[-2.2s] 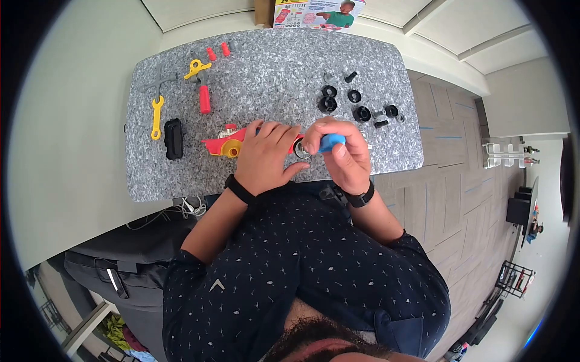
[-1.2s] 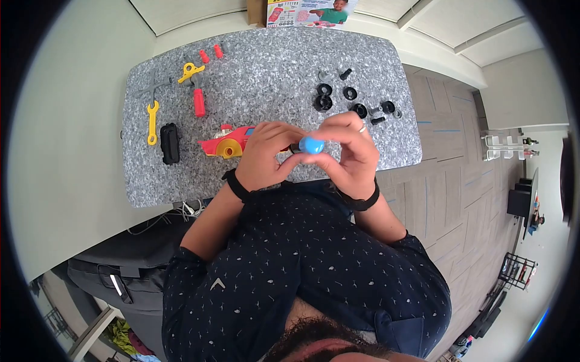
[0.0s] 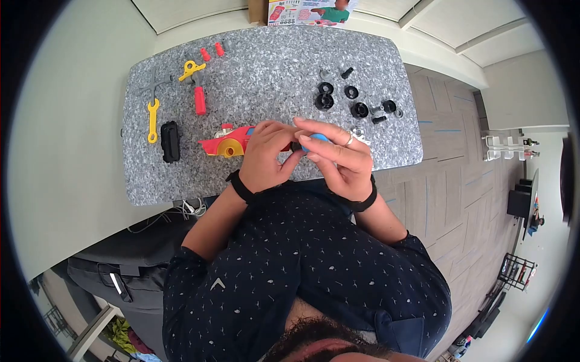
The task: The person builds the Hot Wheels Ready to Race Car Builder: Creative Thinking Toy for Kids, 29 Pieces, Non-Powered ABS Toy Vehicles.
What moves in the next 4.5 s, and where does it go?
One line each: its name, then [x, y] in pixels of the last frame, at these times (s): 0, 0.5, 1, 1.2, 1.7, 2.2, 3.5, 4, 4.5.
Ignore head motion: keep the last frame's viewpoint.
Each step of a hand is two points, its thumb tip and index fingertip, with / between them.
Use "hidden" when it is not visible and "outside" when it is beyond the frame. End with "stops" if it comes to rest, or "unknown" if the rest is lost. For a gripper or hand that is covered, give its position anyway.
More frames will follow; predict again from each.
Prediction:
red and yellow toy car body: [256, 142] [256, 142] [257, 143] [256, 143] [261, 140] [261, 140] [280, 136] [280, 136] [275, 140]
blue toy screwdriver: [317, 139] [311, 142] [314, 145] [314, 148] [316, 143] [313, 136] [280, 162] [285, 162] [286, 162]
large black toy wheel: [359, 110] [359, 110] [359, 110] [359, 110] [359, 110] [359, 110] [254, 159] [258, 154] [253, 158]
small black wheel with gray hub and screw: [296, 146] [297, 146] [298, 147] [299, 149] [300, 144] [300, 140] [320, 132] stops
left hand: [300, 150]/[303, 137] [299, 150]/[304, 136] [304, 155]/[303, 135] [304, 155]/[303, 134] [252, 158]/[253, 120] [248, 157]/[243, 124] [259, 166]/[252, 135] [261, 171]/[252, 134] [264, 172]/[252, 135]
right hand: [304, 161]/[299, 142] [304, 154]/[303, 130] [308, 156]/[317, 137] [304, 159]/[313, 139] [302, 155]/[309, 135] [302, 143]/[310, 125] [262, 176]/[260, 156] [267, 172]/[262, 153] [268, 169]/[264, 152]

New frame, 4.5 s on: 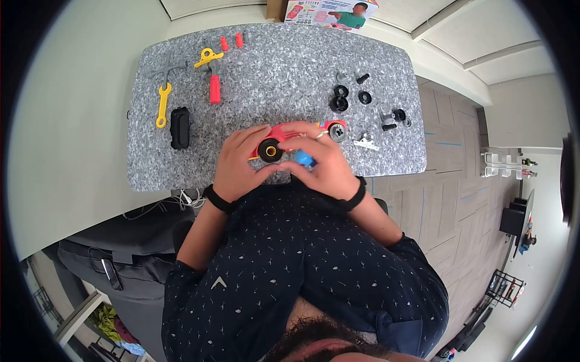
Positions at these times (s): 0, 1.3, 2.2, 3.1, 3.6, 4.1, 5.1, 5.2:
blue toy screwdriver: [304, 158] [353, 98] [364, 109] [282, 148] [288, 156] [391, 127] [407, 131] [410, 136]
black ring hubcap: [341, 91] [342, 90] [345, 108] [266, 151] [267, 150] [269, 150] stops
black toy screw: [390, 127] [390, 127] [390, 127] [390, 127] [390, 127] [389, 126] [387, 123] [379, 122]
left hand: [277, 167]/[270, 128] [274, 176]/[262, 127] [270, 166]/[268, 131] [269, 168]/[267, 133] [269, 166]/[269, 131] [273, 171]/[269, 131] [249, 152]/[234, 116] [254, 154]/[240, 118]
right hand: [285, 164]/[283, 147] [358, 101]/[344, 90] [342, 112]/[341, 99] [272, 153]/[265, 140] [272, 162]/[271, 144] [377, 121]/[384, 108] [394, 122]/[395, 121] [391, 125]/[390, 123]

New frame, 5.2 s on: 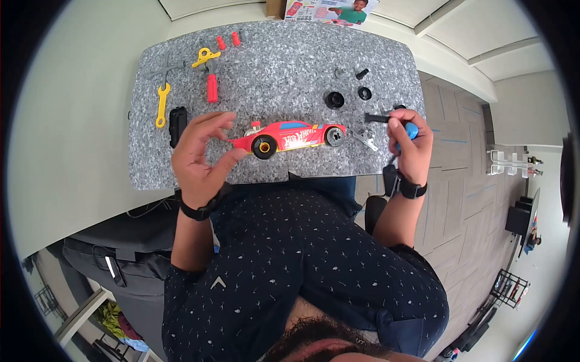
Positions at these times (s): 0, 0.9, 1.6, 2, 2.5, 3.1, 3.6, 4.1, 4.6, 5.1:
blue toy screwdriver: [409, 132] [309, 137] [261, 137] [264, 141] [257, 140] [257, 135] [262, 135] [254, 135] [253, 136] [389, 105]
black toy screw: [376, 118] hidden hidden hidden hidden hidden hidden hidden hidden [264, 152]
left hand: [245, 153]/[230, 117] [275, 157]/[271, 135] [265, 151]/[263, 138] [263, 149]/[262, 131] [259, 151]/[255, 130] [258, 151]/[261, 127] [260, 152]/[258, 122] [273, 164]/[267, 132] [273, 163]/[268, 138] [275, 166]/[276, 129]
right hand: [389, 121]/[388, 119] [317, 140]/[308, 123] [263, 151]/[245, 135] [258, 152]/[241, 128] [254, 153]/[237, 130] [256, 149]/[248, 123] [253, 155]/[251, 125] [254, 149]/[246, 126] [252, 150]/[248, 127] [378, 107]/[389, 85]

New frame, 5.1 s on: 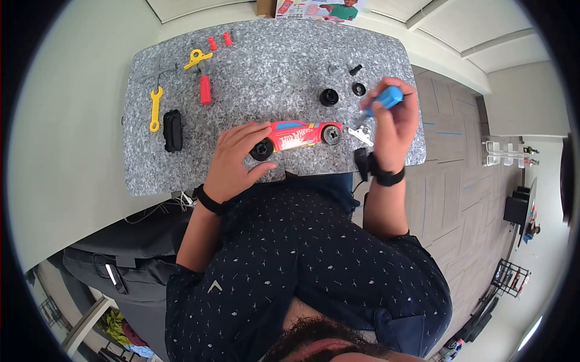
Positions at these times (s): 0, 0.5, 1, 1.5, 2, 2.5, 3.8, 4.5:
red and yellow toy car body: [286, 137] [289, 135] [292, 135] [317, 127] [298, 132] [297, 137] stops
blue toy screwdriver: [385, 100] [403, 118] [347, 137] [361, 139] [362, 134] [358, 133] [364, 98] [346, 151]
large black toy wheel: [261, 149] [263, 148] [272, 150] [284, 151] hidden hidden hidden hidden
large black toy wheel: [328, 97] [328, 97] [328, 97] [328, 97] [328, 97] [328, 97] [351, 94] [327, 140]
left hand: [272, 165]/[271, 128] [275, 167]/[273, 124] [293, 161]/[299, 121] [295, 140]/[304, 116] [267, 146]/[256, 123] [268, 159]/[269, 130] [268, 164]/[270, 135] [267, 164]/[268, 133]
right hand: [374, 103]/[384, 80] [389, 113]/[398, 106] [330, 144]/[330, 121] [332, 151]/[344, 112] [338, 136]/[344, 116] [343, 139]/[343, 118] [347, 108]/[347, 84] [330, 158]/[327, 125]

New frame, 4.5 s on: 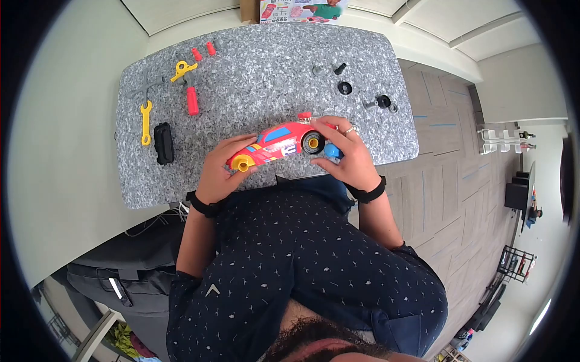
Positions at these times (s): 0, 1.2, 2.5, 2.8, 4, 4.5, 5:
red and yellow toy car body: [279, 144] [266, 145] [260, 146] [258, 148] [260, 146] stops
blue toy screwdriver: [333, 152] [344, 87] [346, 114] [304, 142] [352, 127] [342, 77] [311, 138]
large black toy wheel: [313, 142] [293, 148] [285, 146] stops
black ring hubcap: [344, 88] [342, 86] [322, 120] [285, 146] stops
black toy screw: [340, 69] [340, 69] [340, 69] [340, 69] [340, 69] [347, 64] [291, 143]
left hand: [255, 170]/[254, 139] [280, 155]/[292, 127] [285, 162]/[282, 122] [284, 163]/[278, 115] [288, 160]/[281, 124] [289, 160]/[282, 124] [295, 158]/[284, 123]
right hand: [317, 160]/[312, 127] [336, 96]/[341, 77] [323, 119]/[317, 108] [296, 146]/[285, 134] [330, 123]/[337, 107] [334, 83]/[338, 64] [289, 146]/[284, 142]

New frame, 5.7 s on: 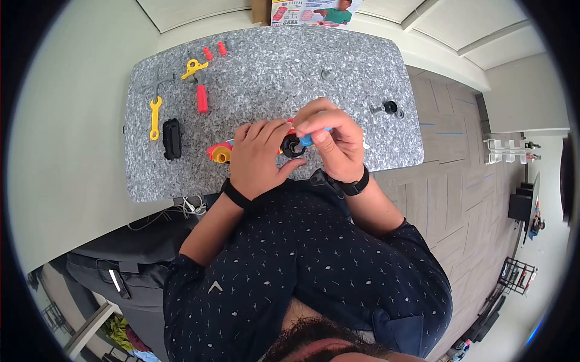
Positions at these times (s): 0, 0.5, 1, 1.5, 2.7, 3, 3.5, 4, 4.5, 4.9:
red and yellow toy car body: [265, 146] [265, 143] [270, 143] [270, 142] [267, 141] [268, 140] [269, 141] [265, 135] [273, 135] [290, 133]
blue toy screwdriver: [313, 137] [302, 129] [306, 122] [300, 127] [294, 127] [300, 125] [328, 118] [321, 130] [353, 124] [396, 109]
large black toy wheel: [292, 146] [291, 142] [291, 137] [292, 141] [292, 143] [289, 141] [290, 137] [290, 132] [301, 133] [321, 133]
black ring hubcap: [293, 147] [291, 142] [291, 137] hidden hidden hidden [290, 137] [291, 132] [301, 133] [321, 133]
black toy screw: [297, 149] [295, 141] hidden hidden hidden hidden [297, 138] [291, 131] [303, 132] [324, 134]
left hand: [304, 161]/[288, 129] [302, 151]/[292, 123] [297, 141]/[296, 126] [292, 140]/[294, 115] [289, 139]/[295, 131] [292, 140]/[294, 128] [296, 141]/[302, 118] [270, 146]/[271, 113] [239, 151]/[231, 129] [260, 152]/[251, 130]
right hand: [311, 136]/[300, 128] [303, 135]/[289, 110] [301, 129]/[290, 104] [294, 131]/[285, 103] [296, 129]/[286, 104] [297, 132]/[292, 104] [322, 126]/[326, 96] [306, 139]/[304, 120] [332, 124]/[338, 108] [390, 117]/[392, 99]

